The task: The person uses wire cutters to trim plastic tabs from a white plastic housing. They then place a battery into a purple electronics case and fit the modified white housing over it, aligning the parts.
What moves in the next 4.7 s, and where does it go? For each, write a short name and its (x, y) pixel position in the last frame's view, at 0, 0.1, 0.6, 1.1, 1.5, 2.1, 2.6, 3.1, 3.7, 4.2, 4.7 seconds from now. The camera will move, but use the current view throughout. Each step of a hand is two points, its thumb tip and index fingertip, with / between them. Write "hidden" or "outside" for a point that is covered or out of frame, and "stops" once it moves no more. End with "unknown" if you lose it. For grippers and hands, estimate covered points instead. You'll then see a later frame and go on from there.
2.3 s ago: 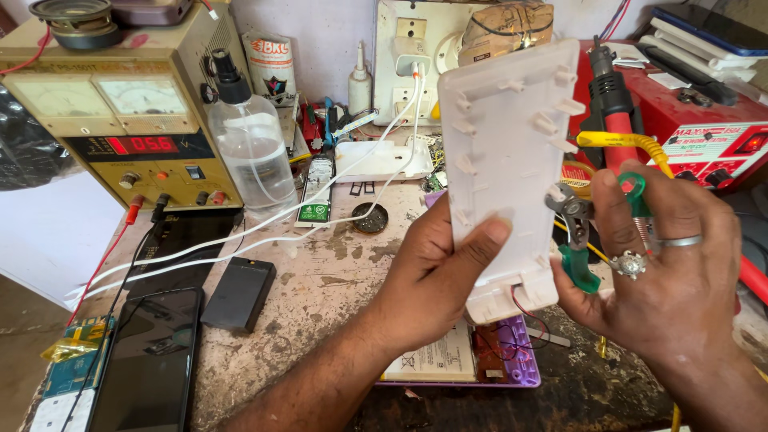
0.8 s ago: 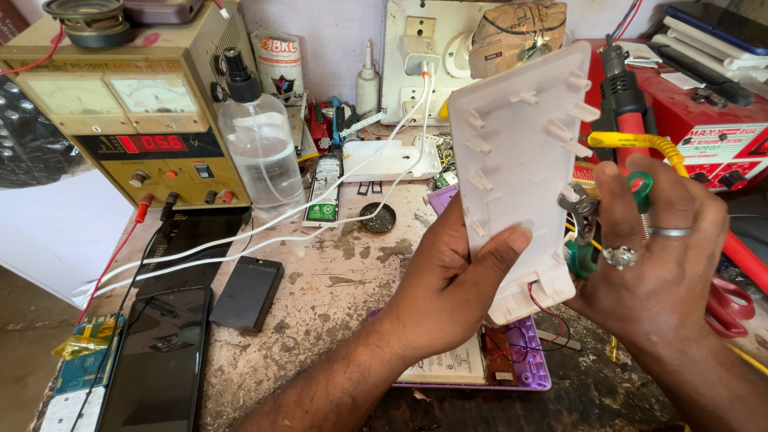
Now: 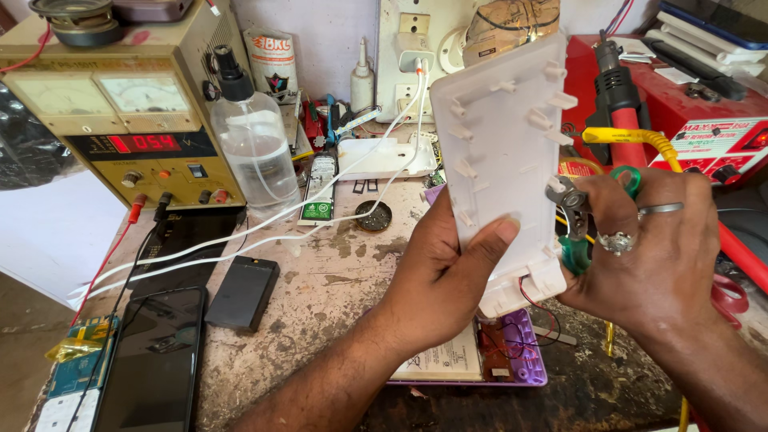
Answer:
white plastic housing: (504, 172) (505, 172) (497, 179) (490, 187) (501, 189) (494, 185) (507, 191) (516, 176) (516, 188) (509, 204) (479, 202)
green-handled wire cutters: (580, 221) (581, 221) (582, 226) (587, 227) (597, 231) (583, 236) (582, 235) (626, 217) (602, 231) (593, 229) (562, 235)
left hand: (510, 227)/(514, 185) (511, 228)/(513, 186) (508, 232)/(512, 189) (491, 234)/(496, 192) (501, 232)/(508, 195) (496, 228)/(505, 191) (508, 236)/(514, 192) (517, 219)/(526, 187) (507, 223)/(512, 178) (497, 245)/(499, 193) (500, 259)/(490, 236)
right hand: (532, 240)/(589, 171) (537, 243)/(592, 180) (562, 238)/(593, 188) (587, 250)/(588, 188) (575, 279)/(599, 172) (558, 276)/(585, 178) (557, 279)/(583, 198) (588, 265)/(642, 163) (604, 268)/(593, 188) (616, 231)/(569, 194) (606, 244)/(536, 210)

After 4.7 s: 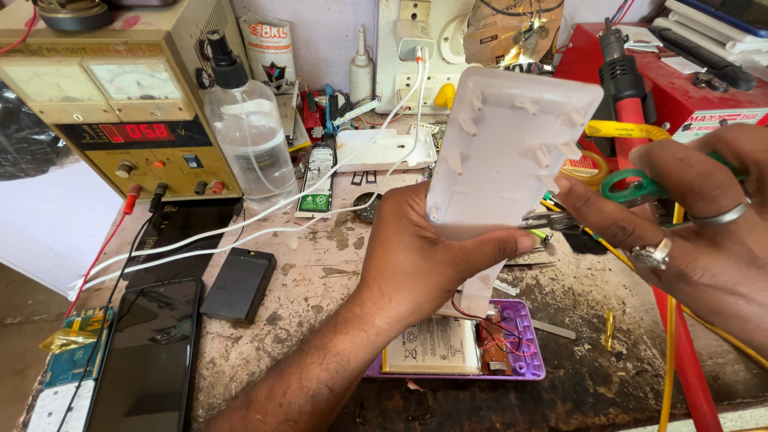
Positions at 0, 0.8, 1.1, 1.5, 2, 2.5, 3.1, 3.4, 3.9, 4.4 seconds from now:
white plastic housing: (502, 176) (501, 181) (503, 186) (528, 198) (571, 174) (576, 188) (535, 250) (470, 207) (470, 239) (465, 249)
green-handled wire cutters: (590, 216) (591, 242) (579, 248) (605, 286) (583, 330) (594, 332) (555, 364) (532, 336) (529, 349) (517, 356)
left hand: (527, 242)/(513, 216) (529, 241)/(517, 224) (506, 221)/(516, 195) (516, 245)/(527, 170) (622, 233)/(597, 130) (576, 215)/(580, 105) (584, 339)/(539, 209) (492, 287)/(485, 240) (495, 320)/(491, 270) (493, 324)/(488, 274)
right hand: (639, 225)/(564, 187) (595, 265)/(572, 201) (560, 283)/(575, 183) (566, 337)/(611, 210) (531, 362)/(615, 271) (539, 370)/(623, 277) (515, 417)/(568, 305) (501, 402)/(533, 312) (490, 413)/(547, 294) (470, 422)/(536, 303)

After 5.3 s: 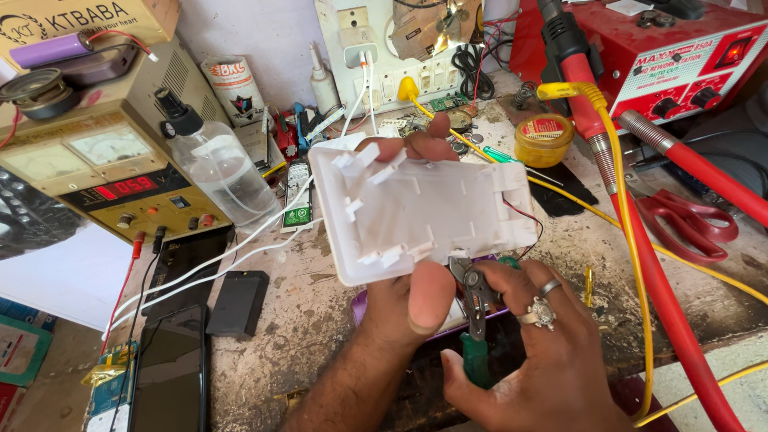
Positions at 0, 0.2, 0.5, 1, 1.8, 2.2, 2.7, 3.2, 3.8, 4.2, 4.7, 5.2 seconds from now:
white plastic housing: (420, 211) (421, 205) (417, 206) (433, 216) (430, 236) (431, 233) (435, 238) (438, 241) (450, 246) (438, 244) (442, 243) (442, 237)
green-handled wire cutters: (478, 310) (474, 304) (467, 295) (488, 316) (486, 316) (490, 314) (496, 307) (499, 302) (508, 312) (503, 305) (504, 302) (505, 295)
left hand: (454, 271)/(441, 232) (450, 269)/(427, 201) (425, 289)/(387, 159) (473, 285)/(465, 246) (490, 300)/(455, 239) (503, 299)/(434, 216) (500, 288)/(446, 219) (498, 280)/(452, 218) (493, 289)/(458, 236) (489, 274)/(460, 228) (456, 251)/(427, 206) (474, 246)/(430, 200)
right hand: (452, 352)/(483, 269) (446, 339)/(482, 261) (439, 325)/(482, 254) (463, 388)/(485, 268) (453, 380)/(476, 291) (470, 371)/(483, 277) (468, 378)/(493, 267) (467, 383)/(497, 272) (466, 393)/(497, 284) (488, 376)/(507, 258) (490, 331)/(480, 287) (489, 323)/(477, 289)

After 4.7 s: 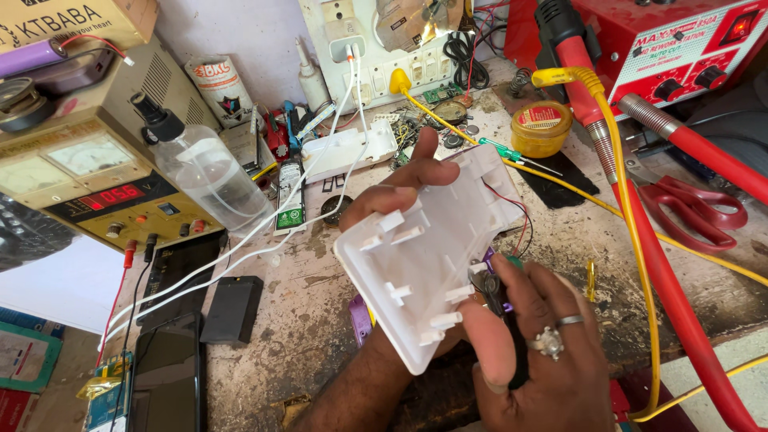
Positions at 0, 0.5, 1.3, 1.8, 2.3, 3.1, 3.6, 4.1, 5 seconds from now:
white plastic housing: (428, 250) (427, 244) (402, 232) (387, 214) (380, 192) (392, 177) (392, 179) (385, 182) (418, 177)
green-handled wire cutters: (499, 307) (500, 299) (508, 304) (497, 275) (474, 267) (467, 255) (465, 256) (463, 258) (519, 255)
left hand: (443, 258)/(411, 210) (462, 253)/(413, 205) (461, 316)/(431, 234) (358, 285)/(353, 142) (290, 253)/(374, 106) (284, 225)/(414, 121) (283, 224)/(416, 129) (288, 233)/(406, 128) (303, 168)/(451, 107)
right hand: (485, 337)/(473, 292) (485, 328)/(470, 293) (506, 347)/(506, 255) (512, 303)/(488, 223) (476, 285)/(445, 223) (475, 286)/(440, 211) (476, 285)/(443, 220) (474, 294)/(441, 230) (539, 281)/(460, 210)

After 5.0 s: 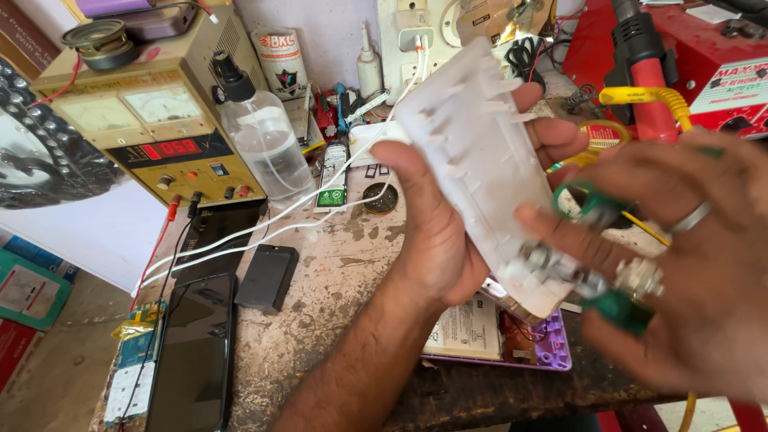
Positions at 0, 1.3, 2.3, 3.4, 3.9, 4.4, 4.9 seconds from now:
white plastic housing: (486, 178) (511, 187) (548, 166) (555, 167) (560, 171) (552, 174) (550, 168)
green-handled wire cutters: (576, 274) (545, 219) (557, 203) (556, 201) (561, 210) (594, 228) (559, 248)
left hand: (375, 151)/(528, 112) (414, 114)/(546, 123) (514, 211)/(525, 153) (523, 204)/(532, 164) (525, 211)/(535, 178) (519, 207)/(531, 152) (511, 227)/(524, 141)
right hand: (588, 304)/(523, 218) (588, 252)/(516, 180) (562, 232)/(533, 157) (575, 228)/(531, 162) (585, 232)/(539, 172) (571, 250)/(571, 168) (541, 284)/(551, 194)

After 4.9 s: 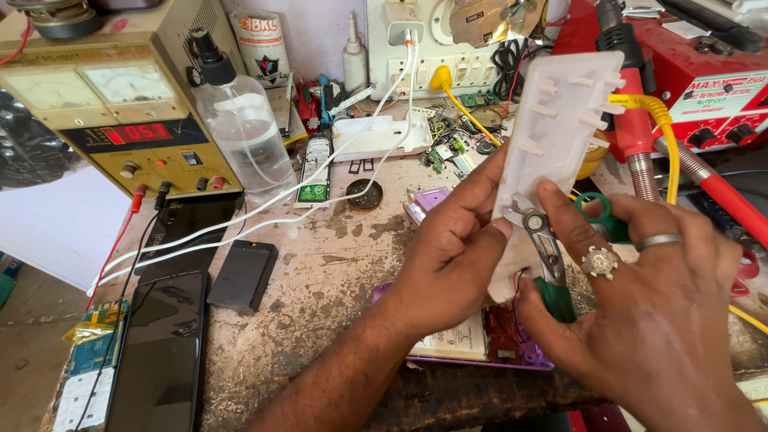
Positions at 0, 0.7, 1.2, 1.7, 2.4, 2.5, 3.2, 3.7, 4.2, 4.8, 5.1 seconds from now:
white plastic housing: (547, 170) (538, 162) (539, 177) (537, 174) (537, 166) (536, 167) (542, 169) (551, 169) (536, 164) stops
green-handled wire cutters: (552, 251) (545, 273) (540, 289) (545, 285) (536, 280) (536, 281) (538, 289) (547, 289) (541, 274) (535, 271) (536, 271)
left hand: (506, 229)/(522, 143) (510, 243)/(520, 153) (500, 254)/(519, 169) (504, 249)/(516, 170) (500, 252)/(513, 166) (500, 253)/(514, 166) (501, 258)/(519, 170) (500, 266)/(526, 173) (504, 251)/(514, 157) (505, 248)/(506, 152) (502, 251)/(508, 160)
right hand: (532, 286)/(547, 197) (515, 305)/(546, 214) (518, 324)/(541, 230) (529, 309)/(540, 230) (509, 310)/(531, 221) (510, 310)/(531, 217) (512, 324)/(536, 226) (531, 317)/(547, 253) (522, 296)/(532, 211) (511, 289)/(531, 206) (512, 287)/(530, 209)

